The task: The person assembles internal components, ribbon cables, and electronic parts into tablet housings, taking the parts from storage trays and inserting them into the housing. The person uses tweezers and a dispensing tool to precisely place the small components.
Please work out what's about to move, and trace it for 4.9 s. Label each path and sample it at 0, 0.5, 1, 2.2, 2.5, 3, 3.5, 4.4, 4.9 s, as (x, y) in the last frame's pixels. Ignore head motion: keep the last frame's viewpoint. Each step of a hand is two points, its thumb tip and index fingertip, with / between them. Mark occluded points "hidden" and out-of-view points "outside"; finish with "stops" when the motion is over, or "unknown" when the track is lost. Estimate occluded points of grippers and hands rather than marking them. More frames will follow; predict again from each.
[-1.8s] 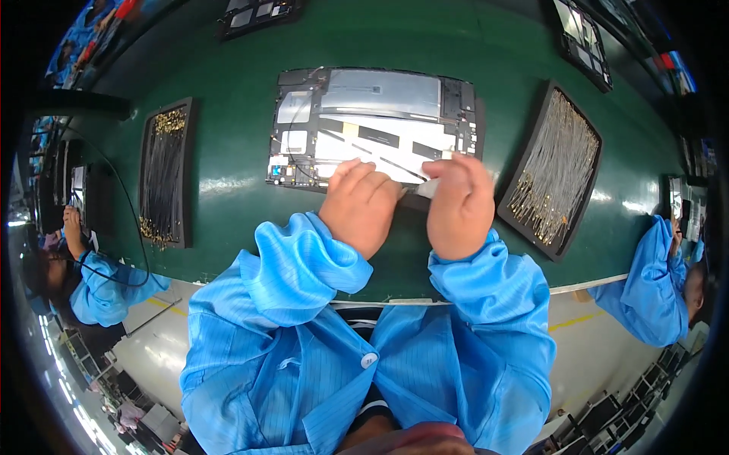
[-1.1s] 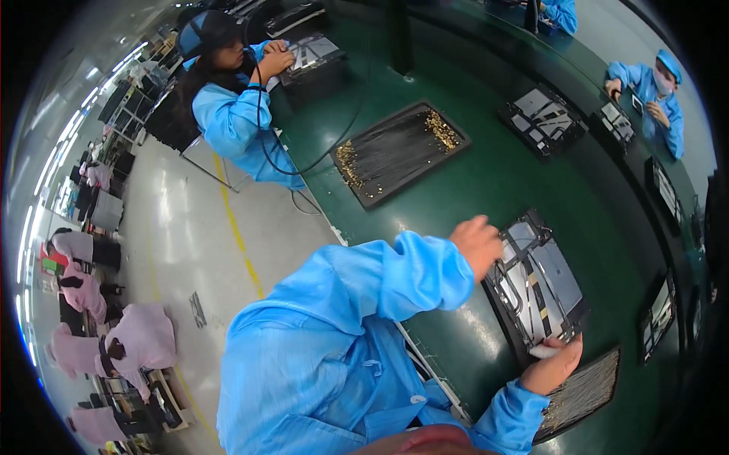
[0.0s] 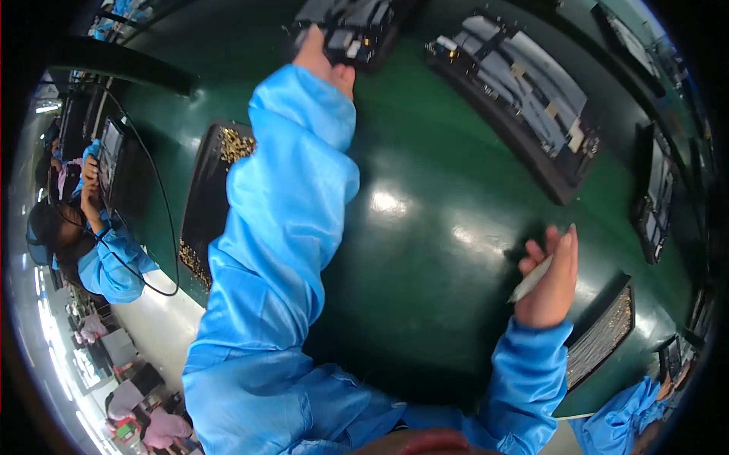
open tablet housing: (347, 23) (288, 35) (436, 325) (465, 312) stops
white pen-shaped tool: (531, 280) (463, 295) hidden hidden hidden (428, 408) (432, 399) (442, 378) (444, 382)
thin black cable with gold ends: hidden hidden hidden hidden (321, 345) (390, 390) (402, 404) (339, 360) (342, 357)
left hand: (312, 32)/(324, 44) (234, 71)/(251, 53) (341, 310)/(346, 285) (267, 270)/(261, 262) (316, 345)/(316, 348) (369, 375)/(374, 378) (388, 390)/(397, 388) (400, 361)/(410, 358) (396, 367)/(410, 357)
right hand: (567, 236)/(561, 228) (458, 297)/(465, 283) (347, 404)/(342, 387) (430, 384)/(429, 367) (429, 389)/(427, 366) (424, 385)/(414, 371) (413, 393)/(407, 389) (471, 377)/(484, 352) (470, 381)/(486, 364)

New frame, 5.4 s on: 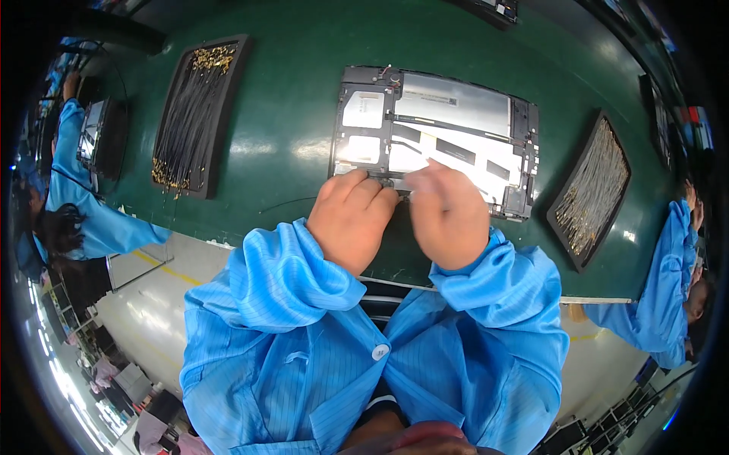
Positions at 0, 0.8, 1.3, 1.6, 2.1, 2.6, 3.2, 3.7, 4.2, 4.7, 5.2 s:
white pen-shaped tool: (417, 182) (445, 178) (423, 195) hidden hidden hidden hidden (512, 231) (511, 206) (502, 206) (513, 219)
thin black cable with gold ends: (310, 198) (322, 178) (378, 183) (371, 125) (379, 110) stops
thin gray cable with gold ends: hidden hidden hidden hidden (599, 214) (601, 221) (499, 275) (467, 199) (470, 197) (472, 198) hidden
left hand: (382, 212)/(389, 192) (313, 179)/(321, 178) (372, 205)/(380, 209) (359, 201)/(368, 209) (342, 187)/(366, 200) (352, 193)/(369, 202) (406, 292)/(423, 258) (449, 202)/(458, 192) (453, 205)/(462, 194) (452, 206)/(463, 195) (398, 204)/(411, 178)
right hand: (420, 185)/(425, 163) (475, 138)/(465, 123) (410, 136)/(410, 123) (372, 157)/(377, 151) (583, 241)/(586, 240) (585, 249)/(583, 251) (520, 298)/(520, 292) (544, 195)/(531, 180) (541, 200)/(542, 177) (522, 200)/(525, 183) (546, 196)/(530, 182)

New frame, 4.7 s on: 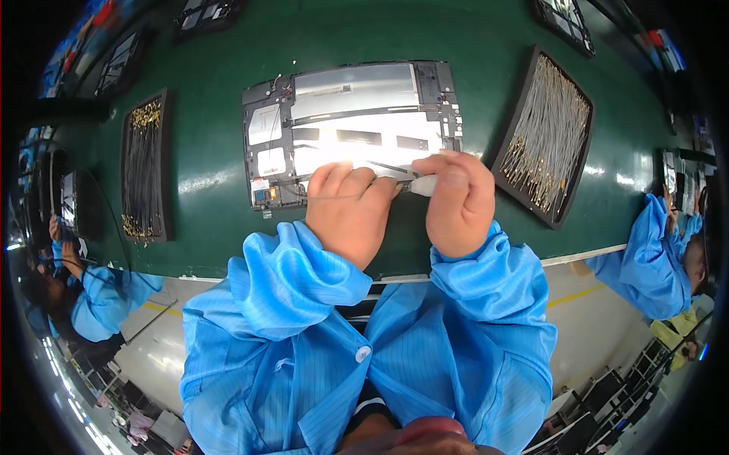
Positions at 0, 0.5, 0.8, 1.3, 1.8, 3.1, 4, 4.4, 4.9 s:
open tablet housing: (352, 133) (352, 133) (336, 78) outside outside outside outside outside hidden
open tablet housing: (207, 14) (207, 14) (207, 14) (190, 10) (196, 2) (344, 141) stops
white pen-shaped tool: (424, 185) (449, 195) (415, 268) (408, 265) hidden hidden (350, 251) (391, 262) (396, 254)
thin black cable with gold ends: hidden hidden hidden hidden hidden hidden (211, 183) (301, 216) (336, 210)
left hand: (382, 198)/(389, 183) (328, 209)/(328, 182) (310, 144)/(312, 116) (162, 35)/(156, 51) (173, 18)/(191, 42) (230, 202)/(235, 177) (198, 192)/(194, 184) (252, 221)/(249, 212) (317, 224)/(317, 217)
right hand: (446, 173)/(447, 153) (480, 160)/(461, 149) (432, 244)/(431, 228) (428, 248)/(436, 225) (456, 256)/(468, 235) (392, 279)/(393, 262) (324, 220)/(324, 206) (357, 207)/(346, 196) (385, 207)/(371, 199)

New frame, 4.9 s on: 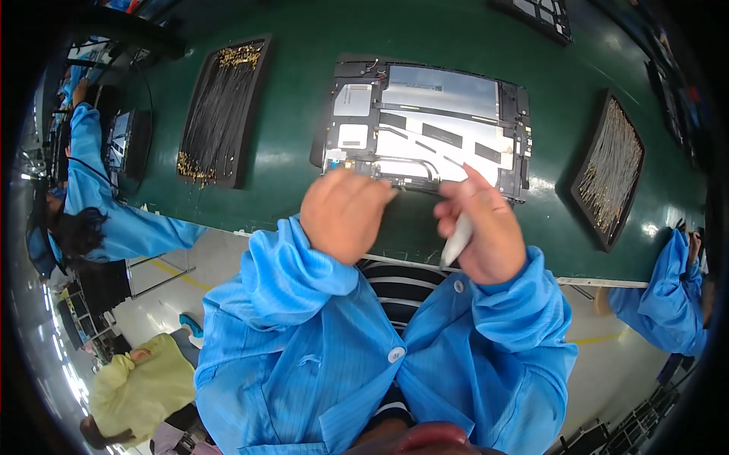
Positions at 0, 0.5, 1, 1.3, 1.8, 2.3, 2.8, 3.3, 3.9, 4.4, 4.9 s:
white pen-shaped tool: (457, 240) (426, 180) (418, 175) (413, 175) (407, 168) (410, 168) (410, 164) (410, 160) (413, 162) (375, 146) (392, 131)
thin black cable with gold ends: (404, 190) (300, 202) (298, 200) (298, 199) (297, 197) (297, 197) (296, 198) (333, 180) (350, 188) (372, 191) (371, 173)
left hand: (382, 202)/(386, 192) (377, 190)/(382, 177) (375, 190)/(380, 177) (375, 191)/(379, 178) (375, 191)/(379, 177) (377, 191)/(378, 179) (369, 192)/(376, 177) (313, 170)/(320, 171) (360, 210)/(362, 195) (374, 206)/(381, 186) (376, 198)/(383, 179)
right hand: (457, 190)/(441, 185) (455, 153)/(454, 130) (445, 151)/(438, 134) (437, 150)/(433, 135) (404, 138)/(407, 129) (426, 138)/(423, 127) (365, 166)/(370, 156) (423, 119)/(415, 114) (406, 108)/(405, 99) (371, 146)/(380, 142) (373, 141)/(384, 133)

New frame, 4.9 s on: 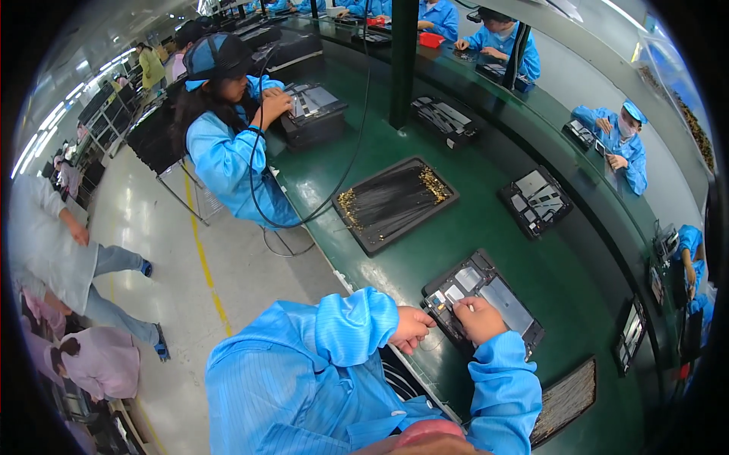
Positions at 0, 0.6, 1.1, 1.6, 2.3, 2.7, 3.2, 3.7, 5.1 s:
open tablet housing: (535, 201) (535, 201) (535, 201) (535, 201) (535, 201) (498, 165) (517, 167) (563, 207) (583, 379)
thin black cable with gold ends: (436, 318) (446, 329) (473, 317) (500, 305) stops
thin gray cable with gold ends: hidden hidden hidden (554, 427) hidden hidden hidden (542, 434) (463, 365)
left hand: (428, 334)/(434, 326) (434, 332)/(429, 338) (417, 305)/(426, 323) (414, 298)/(426, 317) (471, 262)/(468, 271) (473, 157)/(459, 165) (491, 170)/(487, 173) (540, 189)/(539, 191) (458, 374)/(475, 364)
right hand: (456, 305)/(460, 304) (501, 308)/(501, 311) (534, 434)/(533, 439) (536, 439)/(531, 443) (531, 445)/(527, 450) (527, 451)/outside outside (526, 444)/(523, 446) (469, 376)/(462, 376)

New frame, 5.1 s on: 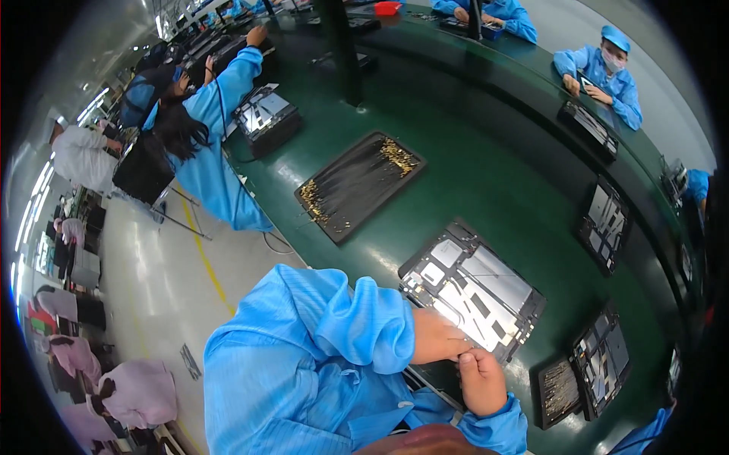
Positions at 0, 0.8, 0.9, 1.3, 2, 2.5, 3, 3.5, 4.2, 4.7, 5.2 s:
open tablet housing: (473, 293) (473, 293) (473, 293) (473, 293) (473, 293) (473, 293) (473, 293) (469, 290) (460, 269) (478, 214) (453, 128)
white pen-shaped tool: hidden (455, 380) (453, 388) (471, 380) (502, 365) (497, 353) (488, 338) (501, 385) (472, 366) (459, 309) (457, 359)
thin gray cable with gold ends: (456, 345) (448, 362) (447, 364) (443, 373) (418, 312) (420, 310) (418, 314) hidden hidden hidden hidden
left hand: (450, 355)/(468, 343) (420, 348)/(421, 343) (421, 356)/(428, 349) (430, 366)/(445, 363) (458, 341)/(468, 336) (459, 341)/(468, 336) (457, 345)/(467, 337) (410, 248)/(401, 240) (394, 191)/(398, 213) (456, 254)/(464, 264) (428, 131)/(437, 136)
right hand: (464, 357)/(458, 357) (450, 343)/(448, 347) (449, 353)/(448, 356) (450, 376)/(439, 381) (530, 354)/(541, 341) (514, 353)/(529, 342) (487, 344)/(501, 332) (524, 346)/(515, 346) (499, 322)/(470, 320) (491, 261)/(468, 265) (469, 325)/(466, 315)

